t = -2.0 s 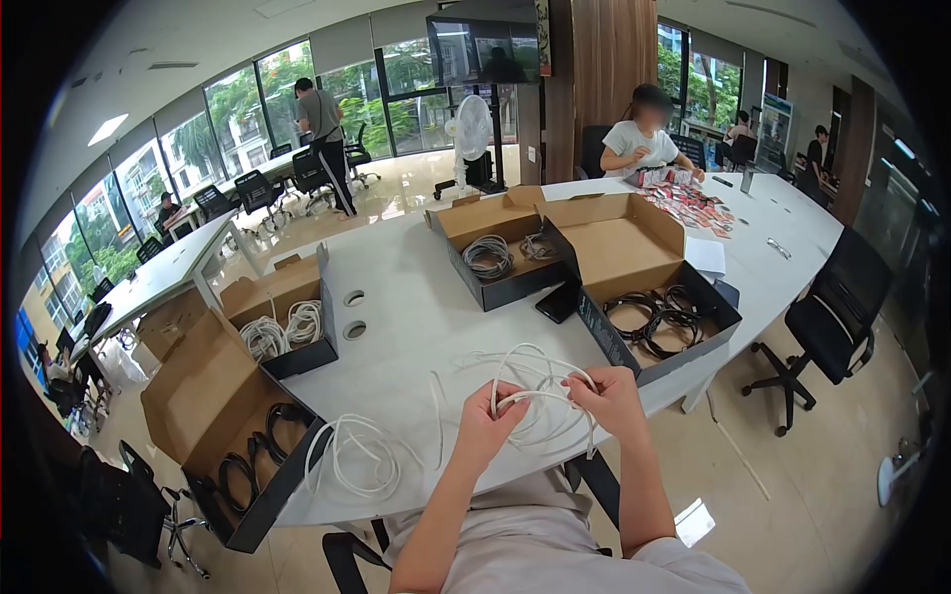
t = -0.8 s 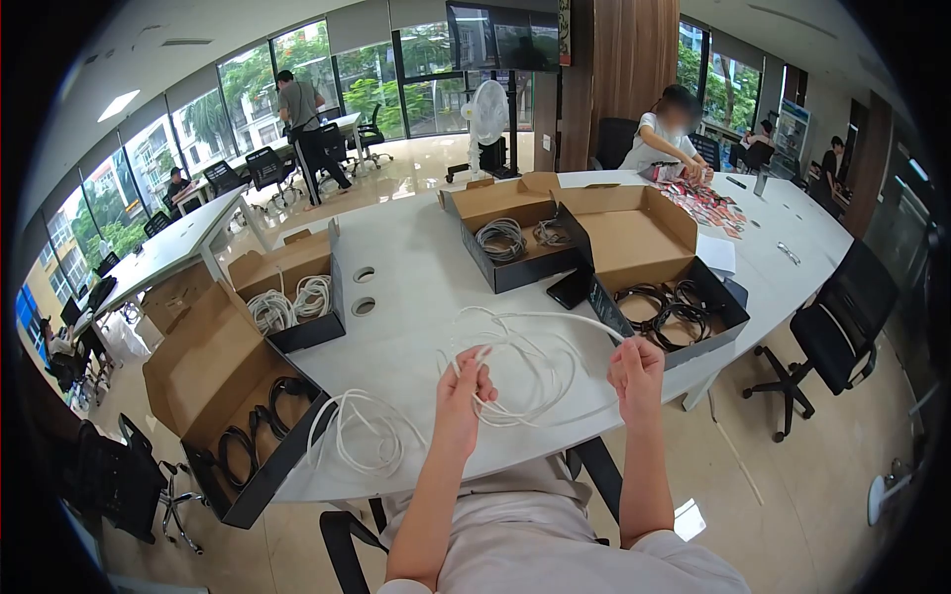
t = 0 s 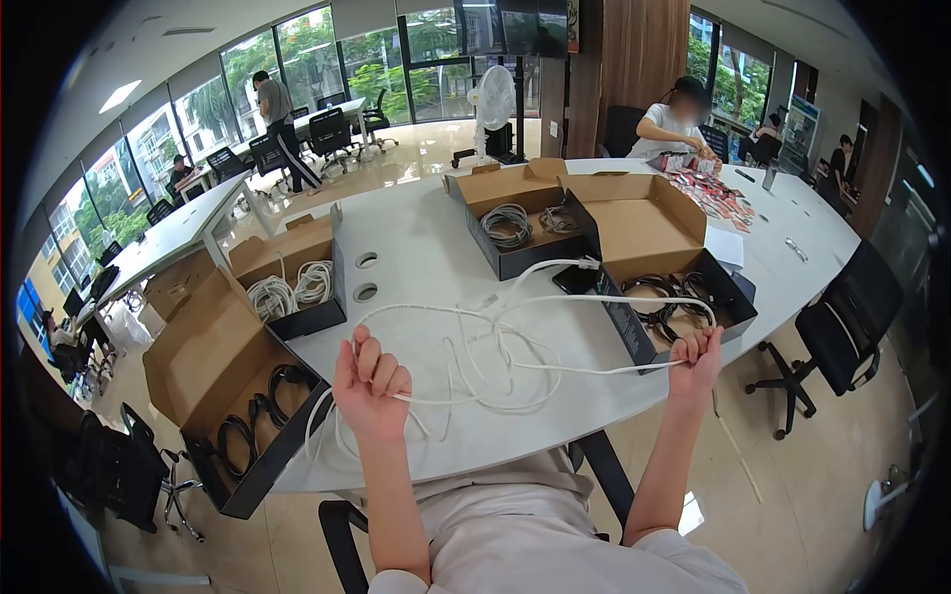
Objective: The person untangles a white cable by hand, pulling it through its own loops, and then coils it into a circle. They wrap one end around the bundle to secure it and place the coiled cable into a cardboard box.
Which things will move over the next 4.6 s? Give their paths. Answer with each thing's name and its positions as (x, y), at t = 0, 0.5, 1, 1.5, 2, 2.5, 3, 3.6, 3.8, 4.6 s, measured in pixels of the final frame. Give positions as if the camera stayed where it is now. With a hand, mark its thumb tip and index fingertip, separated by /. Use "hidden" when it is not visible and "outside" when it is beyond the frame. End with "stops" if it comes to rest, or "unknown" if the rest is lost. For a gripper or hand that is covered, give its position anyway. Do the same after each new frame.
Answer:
thick white network cable: (517, 353) (479, 372) (511, 401) (518, 395) (525, 359) (518, 356) (504, 345) (526, 350) (539, 358) (506, 357)
left hand: (345, 341)/(360, 328) (399, 338)/(436, 327) (462, 356)/(490, 347) (432, 346)/(450, 357) (417, 337)/(441, 343) (422, 342)/(444, 328) (402, 356)/(428, 337) (484, 388)/(513, 367) (483, 391)/(514, 369) (377, 358)/(405, 337)
right hand: (722, 326)/(711, 332) (621, 399)/(609, 385) (588, 390)/(555, 380) (698, 388)/(688, 386) (666, 337)/(665, 326) (583, 429)/(572, 409) (559, 418)/(560, 427) (531, 393)/(526, 384) (520, 402)/(521, 381) (594, 346)/(608, 321)

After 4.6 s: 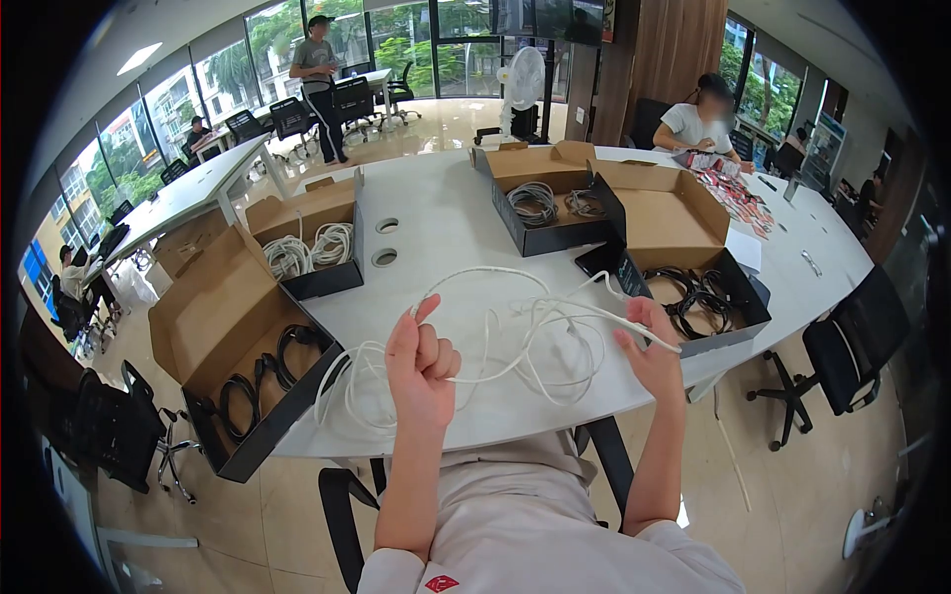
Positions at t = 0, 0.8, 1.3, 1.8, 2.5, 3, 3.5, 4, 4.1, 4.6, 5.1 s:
thick white network cable: (535, 330) (547, 358) (555, 358) (529, 337) (490, 308) (505, 370) (527, 371) (520, 375) (517, 382) (519, 388) (532, 398)
left hand: (405, 319)/(436, 300) (477, 325)/(507, 319) (451, 318)/(480, 314) (406, 313)/(420, 316) (355, 319)/(370, 357) (425, 340)/(409, 366) (461, 340)/(437, 365) (459, 321)/(462, 347) (467, 330)/(468, 357) (478, 332)/(483, 357) (513, 352)/(506, 387)
right hand: (619, 328)/(635, 305) (571, 357)/(579, 305) (683, 323)/(648, 323) (717, 310)/(697, 316) (636, 324)/(634, 345) (581, 347)/(581, 352) (582, 337)/(569, 326) (561, 375)/(528, 365) (564, 381)/(533, 357) (553, 391)/(555, 378) (577, 358)/(551, 359)

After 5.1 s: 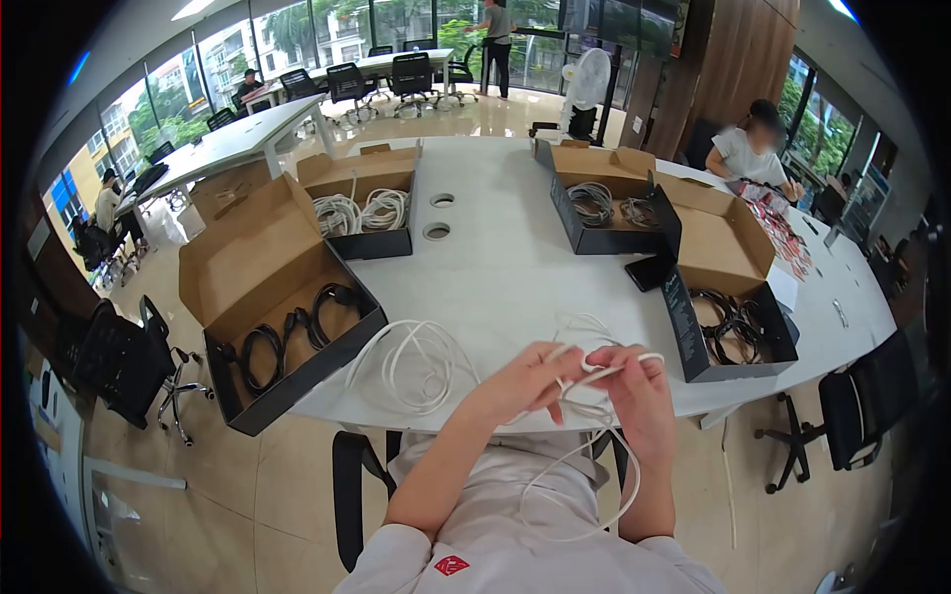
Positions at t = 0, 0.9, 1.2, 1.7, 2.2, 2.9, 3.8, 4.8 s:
thick white network cable: (587, 394) (592, 340) (595, 338) (552, 347) (589, 382) (574, 357) (646, 377) (602, 374)
left hand: (576, 345)/(562, 379) (538, 326)/(571, 336) (574, 374)/(576, 400) (482, 313)/(509, 314) (553, 364)/(570, 343) (468, 291)/(492, 289) (588, 372)/(617, 331) (535, 318)/(536, 300)
right hand: (637, 361)/(611, 359) (619, 383)/(617, 369) (597, 381)/(598, 371) (556, 385)/(562, 369) (597, 390)/(594, 364) (654, 375)/(657, 331) (675, 368)/(671, 333) (762, 347)/(750, 338)

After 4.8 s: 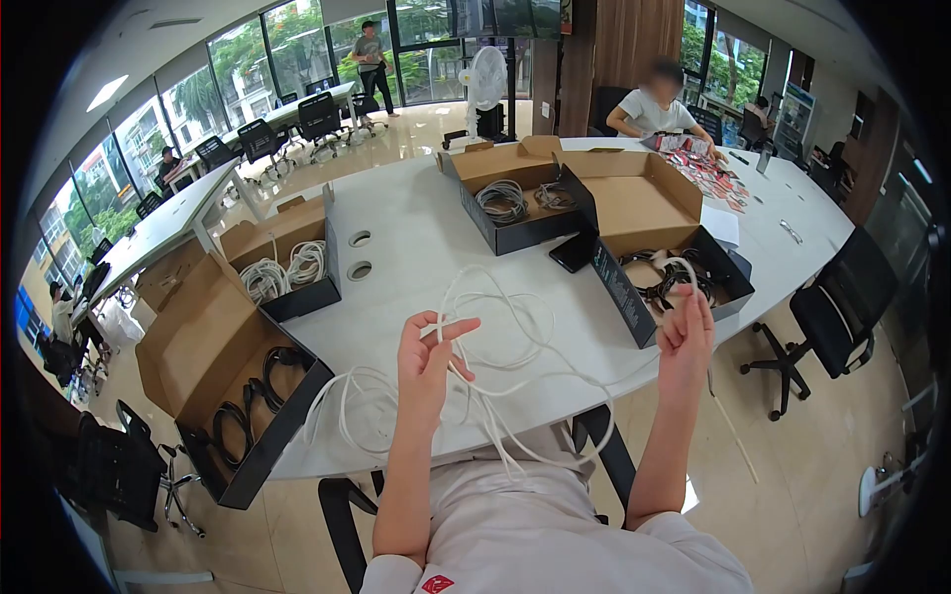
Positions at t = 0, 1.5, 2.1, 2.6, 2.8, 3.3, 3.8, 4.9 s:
thick white network cable: (528, 371) (486, 405) (481, 404) (490, 449) (529, 450) (552, 411) (465, 373) (528, 360)
left hand: (446, 335)/(443, 317) (441, 402)/(495, 409) (466, 343)/(492, 366) (456, 355)/(461, 390) (451, 347)/(472, 389) (544, 437)/(544, 414) (331, 334)/(346, 337) (474, 343)/(492, 372)
right hand: (697, 296)/(681, 291) (543, 366)/(533, 361) (509, 400)/(532, 343) (536, 459)/(511, 418) (579, 440)/(542, 403) (575, 400)/(557, 356) (617, 402)/(593, 370) (571, 308)/(578, 281)

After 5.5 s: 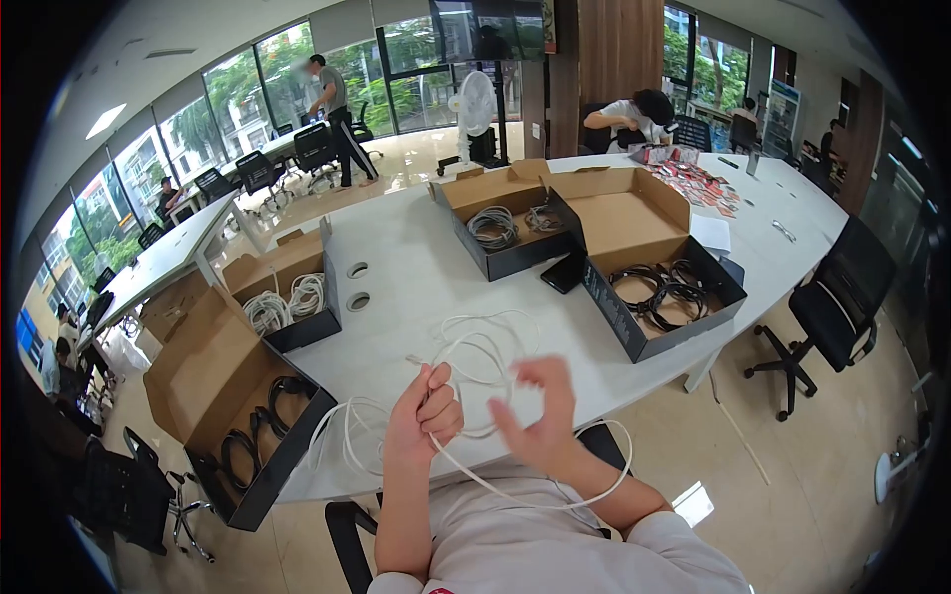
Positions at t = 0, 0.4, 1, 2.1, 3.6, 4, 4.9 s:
thick white network cable: (483, 408) (507, 412) (494, 416) (487, 393) (319, 405) (391, 408) (480, 377)
left hand: (418, 362)/(429, 391) (464, 382)/(462, 415) (439, 368)/(452, 402) (418, 363)/(450, 407) (239, 407)/(252, 425) (308, 400)/(329, 428) (461, 387)/(483, 401)
right hand: (494, 399)/(513, 367) (542, 333)/(519, 378) (512, 340)/(498, 338) (531, 339)/(529, 357) (542, 386)/(523, 379) (597, 313)/(576, 324) (544, 334)/(535, 309)

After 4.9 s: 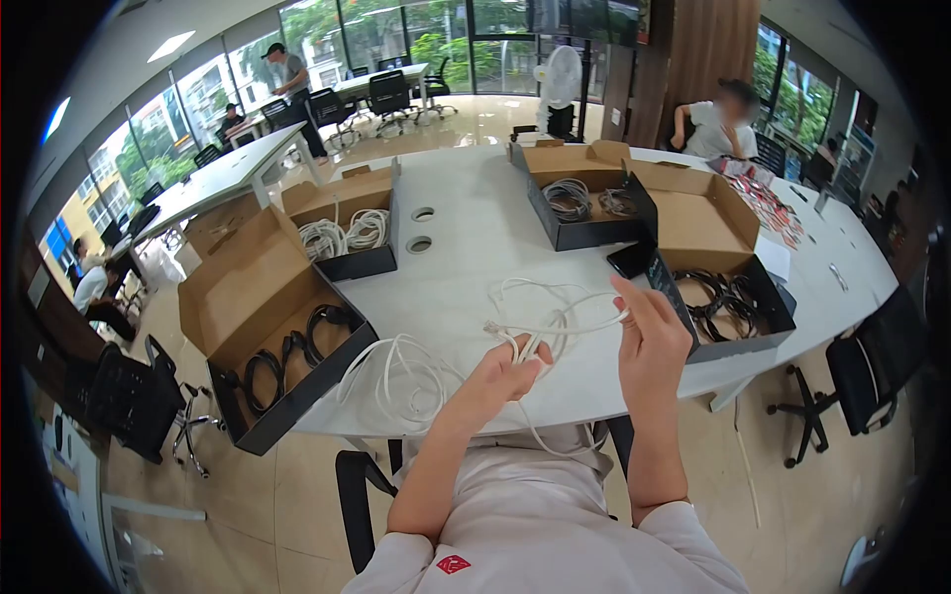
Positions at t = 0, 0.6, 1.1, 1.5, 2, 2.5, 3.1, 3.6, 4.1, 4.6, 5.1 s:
thick white network cable: (550, 339) (546, 390) (565, 361) (571, 364) (570, 368) (573, 364) (549, 373) (543, 362) (542, 345) (433, 301) (585, 379)
left hand: (529, 346)/(544, 365) (529, 325)/(553, 384) (500, 303)/(521, 353) (567, 347)/(544, 382) (547, 360)/(550, 347) (548, 358)/(529, 356) (538, 376)/(536, 392) (495, 353)/(514, 375) (490, 330)/(499, 358) (377, 290)/(389, 313) (539, 322)/(530, 361)
right hand: (622, 310)/(620, 282) (554, 375)/(561, 363) (596, 369)/(614, 337) (602, 358)/(592, 366) (577, 365)/(573, 389) (597, 361)/(605, 361) (581, 351)/(583, 357) (565, 330)/(568, 336) (576, 336)/(588, 304) (508, 410)/(511, 381) (613, 422)/(631, 373)

